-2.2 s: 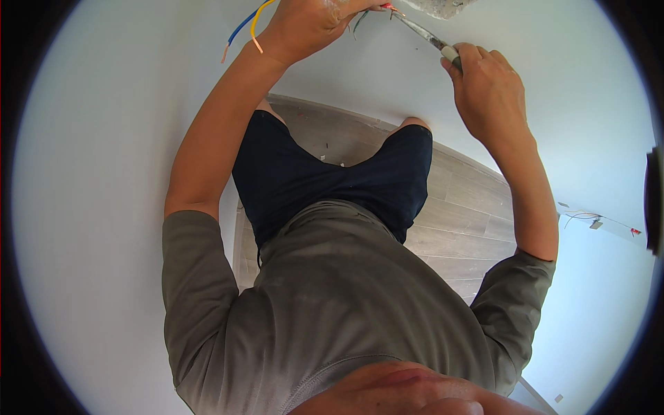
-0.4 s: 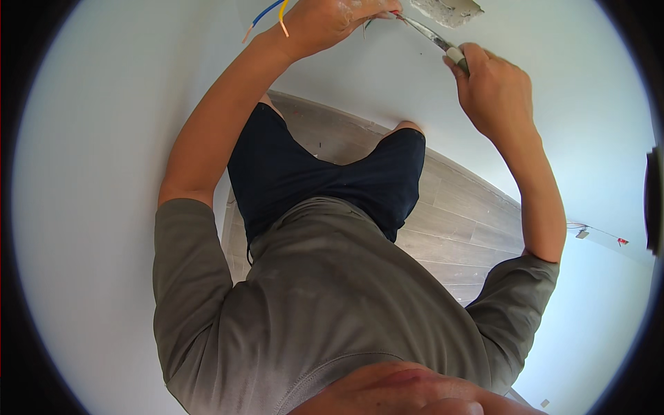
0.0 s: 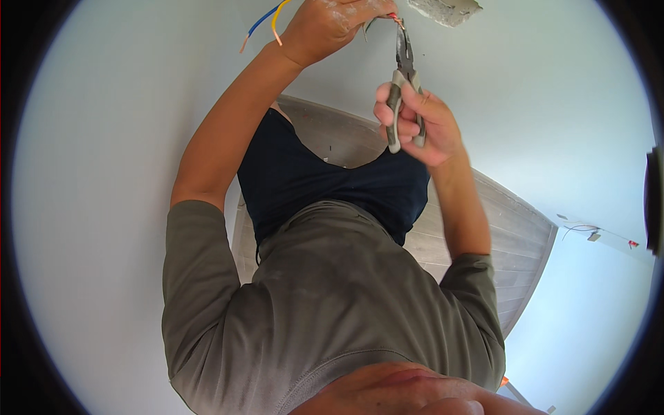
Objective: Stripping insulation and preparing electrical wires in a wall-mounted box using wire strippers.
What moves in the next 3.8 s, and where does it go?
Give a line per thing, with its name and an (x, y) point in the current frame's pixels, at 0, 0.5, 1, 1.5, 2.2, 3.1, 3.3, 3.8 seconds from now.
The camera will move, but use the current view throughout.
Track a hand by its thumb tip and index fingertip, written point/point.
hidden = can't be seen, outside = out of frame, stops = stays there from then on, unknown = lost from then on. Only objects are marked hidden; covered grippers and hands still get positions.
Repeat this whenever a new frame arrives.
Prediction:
grey-handled needle-nose pliers: (406, 81) (435, 58) (428, 55) (375, 79) (445, 41) (407, 65) stops
bunch of red wires: (394, 17) (386, 13) stops
left hand: (377, 11)/(390, 6) (369, 9)/(386, 4) (364, 8)/(381, 5) (373, 10)/(382, 5) (380, 13)/(391, 7) stops
right hand: (415, 83)/(386, 94) (437, 72)/(426, 79) (428, 69)/(423, 79) (385, 82)/(350, 81) (451, 59)/(461, 71) (399, 69)/(384, 83) (402, 73)/(383, 83) (398, 78)/(378, 83)

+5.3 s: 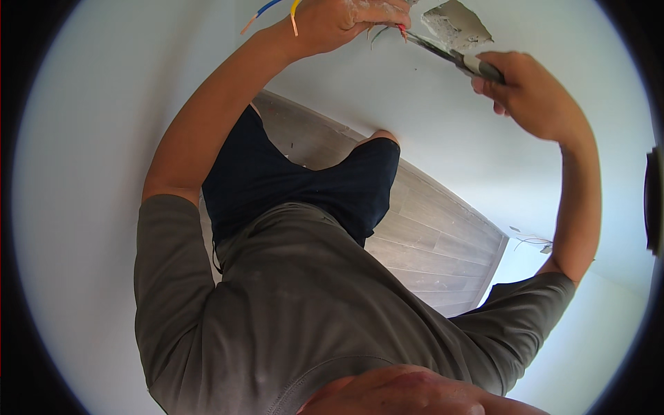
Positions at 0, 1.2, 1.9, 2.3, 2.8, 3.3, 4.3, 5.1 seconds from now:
grey-handled needle-nose pliers: (461, 60) (403, 85) (441, 66) (442, 49) (440, 55) (388, 88) (397, 87) (382, 78)
bunch of red wires: (402, 28) (402, 29) (395, 28) (397, 27) (398, 24) (398, 31) (402, 16) (389, 15)
left hand: (388, 22)/(403, 20) (384, 21)/(407, 23) (373, 19)/(397, 23) (383, 20)/(399, 20) (392, 23)/(403, 19) (390, 21)/(402, 21) (388, 12)/(405, 13) (381, 8)/(392, 10)
right hand: (478, 78)/(493, 91) (401, 92)/(377, 91) (446, 82)/(463, 92) (460, 63)/(484, 75) (443, 79)/(462, 93) (377, 99)/(359, 108) (390, 96)/(365, 80) (380, 83)/(350, 85)

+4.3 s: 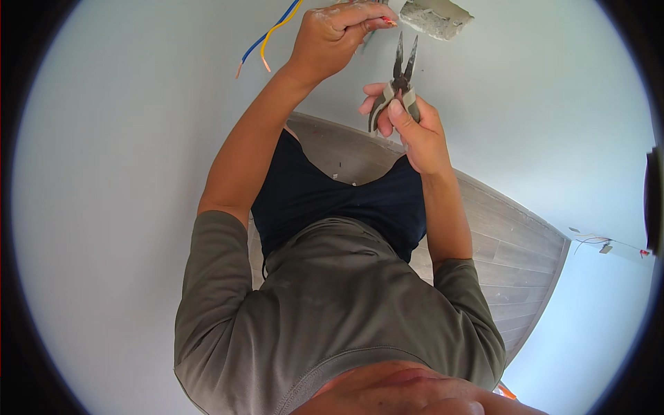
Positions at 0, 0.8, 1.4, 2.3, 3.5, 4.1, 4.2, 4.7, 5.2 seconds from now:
grey-handled needle-nose pliers: (398, 89) (380, 84) (371, 85) (378, 71) (365, 79) (370, 76) (369, 77) (356, 76) (357, 72)
bunch of red wires: (387, 20) (375, 23) (372, 23) (379, 19) (366, 20) (360, 23) stops
left hand: (373, 20)/(388, 16) (364, 19)/(375, 17) (367, 19)/(376, 19) (364, 15)/(377, 13) (351, 17)/(363, 15) (346, 17)/(356, 14) (345, 16)/(355, 14) (334, 18)/(351, 15) (341, 13)/(353, 10)
right hand: (391, 100)/(369, 90) (377, 89)/(353, 97) (395, 84)/(380, 116) (375, 77)/(350, 78) (370, 78)/(331, 95) (366, 77)/(341, 89) (367, 78)/(340, 94) (353, 74)/(321, 101) (352, 77)/(312, 86)

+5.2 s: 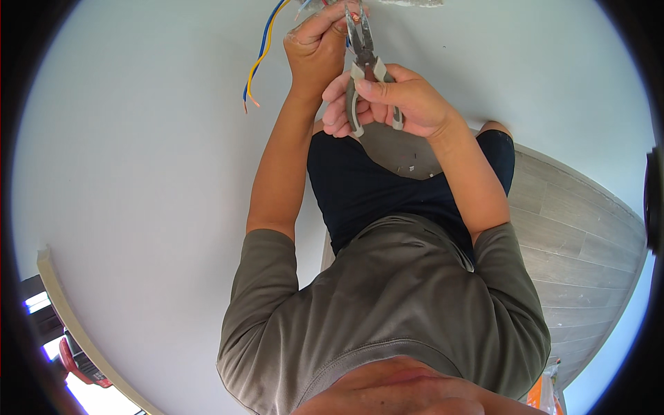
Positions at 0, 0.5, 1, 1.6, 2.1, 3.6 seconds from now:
grey-handled needle-nose pliers: (367, 71) (367, 73) (371, 62) (352, 65) (440, 131) (452, 140)
left hand: (341, 13)/(350, 6) (342, 18)/(354, 9) (357, 14)/(363, 6) (363, 17)/(360, 4) (331, 43)/(332, 26) (343, 53)/(359, 47)
right hand: (361, 78)/(330, 96) (356, 86)/(331, 95) (357, 64)/(343, 97) (350, 66)/(333, 94) (450, 132)/(413, 147) (440, 144)/(427, 140)

